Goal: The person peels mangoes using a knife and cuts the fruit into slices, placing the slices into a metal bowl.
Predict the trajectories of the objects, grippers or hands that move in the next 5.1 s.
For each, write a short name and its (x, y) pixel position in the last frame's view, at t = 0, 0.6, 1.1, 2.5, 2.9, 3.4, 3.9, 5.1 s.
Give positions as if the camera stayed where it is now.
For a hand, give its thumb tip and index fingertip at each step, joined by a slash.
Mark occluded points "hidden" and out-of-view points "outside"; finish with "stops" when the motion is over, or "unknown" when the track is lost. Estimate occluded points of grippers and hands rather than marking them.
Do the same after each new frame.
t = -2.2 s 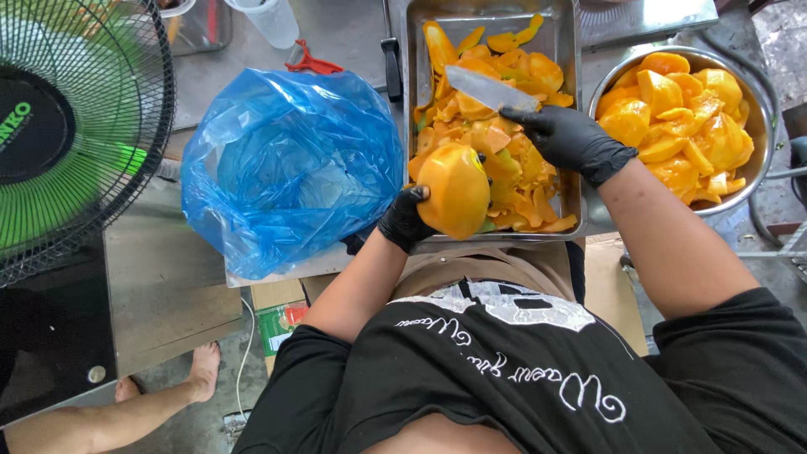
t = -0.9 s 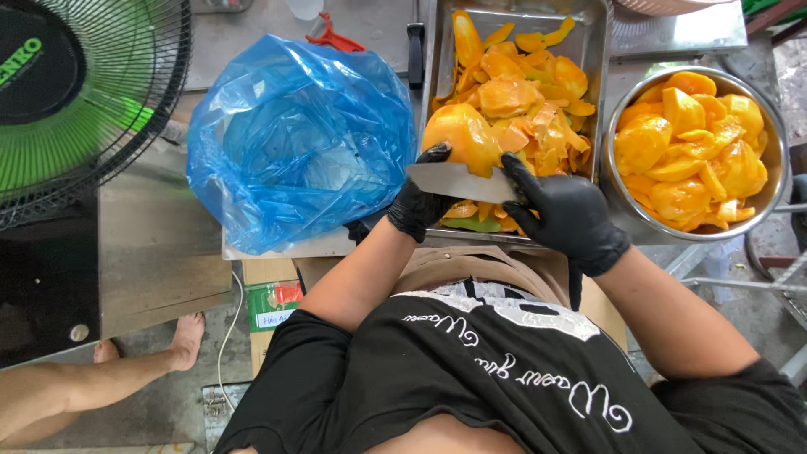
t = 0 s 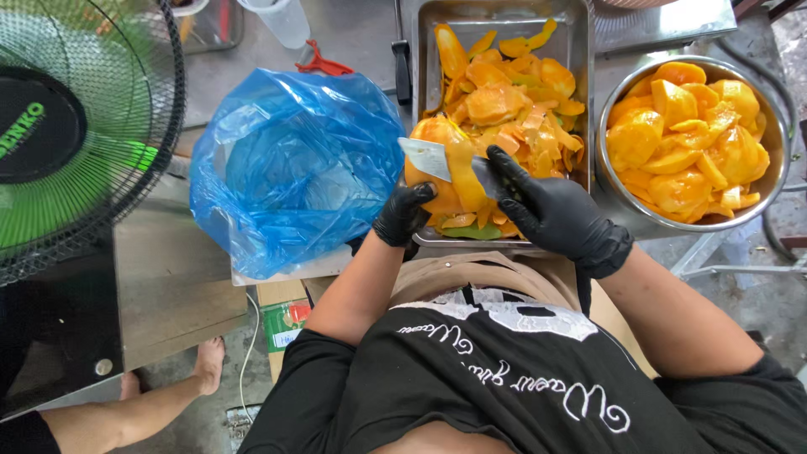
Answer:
partly peeled mango: (441, 164) (450, 181) (449, 187) (443, 140) (456, 134) (445, 131) (450, 136) (438, 164)
wide-bladed kitchen knife: (469, 172) (449, 144) (456, 141) (488, 158) (481, 181) (470, 180) (450, 169) (448, 115)
left hand: (433, 189)/(436, 147) (447, 220)/(444, 131) (434, 223)/(449, 152) (402, 131)/(444, 117) (407, 127)/(452, 112) (406, 126)/(447, 110) (419, 135)/(457, 116) (406, 152)/(442, 137)
right hand: (498, 205)/(488, 149) (499, 193)/(484, 139) (497, 185)/(478, 146) (523, 191)/(530, 134) (508, 210)/(509, 158) (498, 204)/(499, 139) (495, 206)/(495, 139) (481, 149)/(476, 130)

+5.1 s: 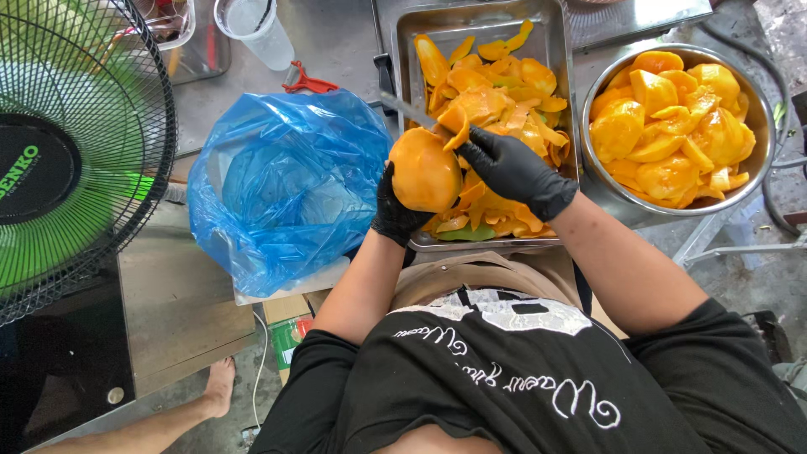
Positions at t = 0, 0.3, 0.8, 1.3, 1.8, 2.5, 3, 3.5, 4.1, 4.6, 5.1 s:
partly peeled mango: (424, 170) (430, 177) (437, 169) (435, 166) (429, 157) (433, 149) (434, 145) (448, 144) (415, 132) (410, 141) (408, 147)
wide-bladed kitchen knife: (429, 122) (469, 136) (465, 176) (460, 227) (458, 208) (430, 204) (421, 193) (429, 155) (421, 200) (432, 182) (426, 197)
left hand: (391, 161)/(427, 143) (393, 161)/(430, 145) (399, 159)/(428, 147) (398, 159)/(427, 142) (395, 156)/(420, 138) (409, 151)/(425, 137) (411, 160)/(406, 116) (411, 129)/(430, 116) (374, 137)/(415, 113) (357, 141)/(405, 110) (360, 146)/(411, 112)
right hand: (463, 153)/(458, 135) (496, 147)/(508, 180) (473, 181)/(466, 152) (495, 239)/(488, 185) (494, 224)/(483, 186) (467, 219)/(453, 175) (466, 214)/(450, 162) (475, 188)/(463, 140) (461, 222)/(450, 174) (477, 208)/(464, 159) (467, 218)/(460, 162)

